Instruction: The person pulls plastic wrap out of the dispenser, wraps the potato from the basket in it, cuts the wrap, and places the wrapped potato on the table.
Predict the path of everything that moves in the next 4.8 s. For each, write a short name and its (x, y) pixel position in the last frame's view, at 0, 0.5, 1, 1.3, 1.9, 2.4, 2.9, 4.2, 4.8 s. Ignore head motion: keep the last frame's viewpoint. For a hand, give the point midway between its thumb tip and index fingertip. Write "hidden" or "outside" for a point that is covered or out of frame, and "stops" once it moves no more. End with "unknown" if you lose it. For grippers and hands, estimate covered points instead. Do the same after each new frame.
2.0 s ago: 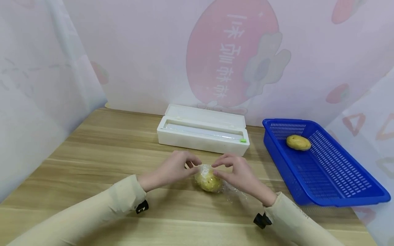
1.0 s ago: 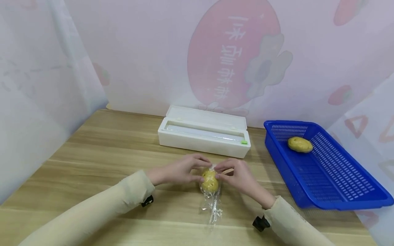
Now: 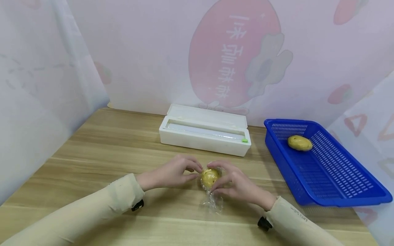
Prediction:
yellow potato wrapped in plastic film: (210, 178) (210, 179) (212, 180) (211, 181) (210, 181) (211, 182) (210, 179) (207, 178) (210, 169)
left hand: (193, 174) (199, 186) (207, 184) (205, 175) (203, 172) (208, 178) (206, 175) (203, 177) (206, 163)
right hand: (206, 190) (206, 181) (206, 176) (207, 176) (204, 175) (207, 173) (204, 177) (207, 173) (210, 160)

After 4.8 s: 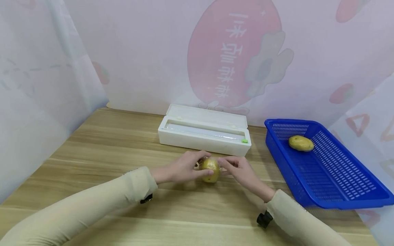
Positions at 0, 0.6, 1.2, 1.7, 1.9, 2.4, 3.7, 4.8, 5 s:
yellow potato wrapped in plastic film: (209, 169) (208, 179) (209, 174) (210, 175) (210, 175) (209, 175) (210, 172) (173, 160) (160, 155)
left hand: (206, 164) (200, 162) (203, 170) (202, 171) (202, 171) (202, 172) (206, 170) (170, 158) (156, 154)
right hand: (209, 161) (206, 166) (206, 167) (207, 169) (207, 169) (206, 169) (209, 168) (218, 160) (222, 159)

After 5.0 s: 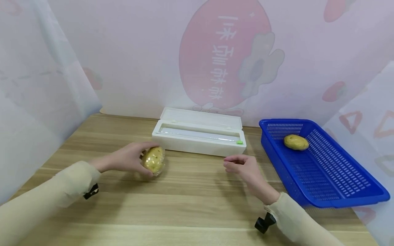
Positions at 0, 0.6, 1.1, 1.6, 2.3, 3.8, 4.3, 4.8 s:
yellow potato wrapped in plastic film: (154, 160) (118, 143) (112, 136) stops
left hand: (150, 159) (114, 141) (106, 136) (108, 132) (121, 117) (162, 135) (161, 133) (161, 130)
right hand: (217, 161) (222, 161) (222, 162) (222, 162) (226, 145) (226, 140) (226, 140) (227, 136)

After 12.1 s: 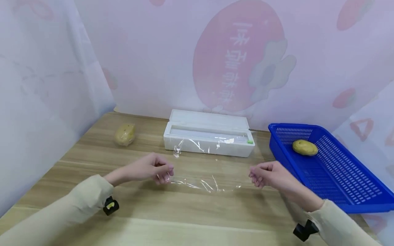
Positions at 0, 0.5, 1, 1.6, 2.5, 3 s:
clear plastic wrap sheet: (209, 166) (210, 172) stops
left hand: (165, 172) (165, 187) (167, 183) (172, 187) (165, 193) (165, 194)
right hand: (242, 173) (240, 194) (240, 205) (241, 200) (253, 190) (288, 148)

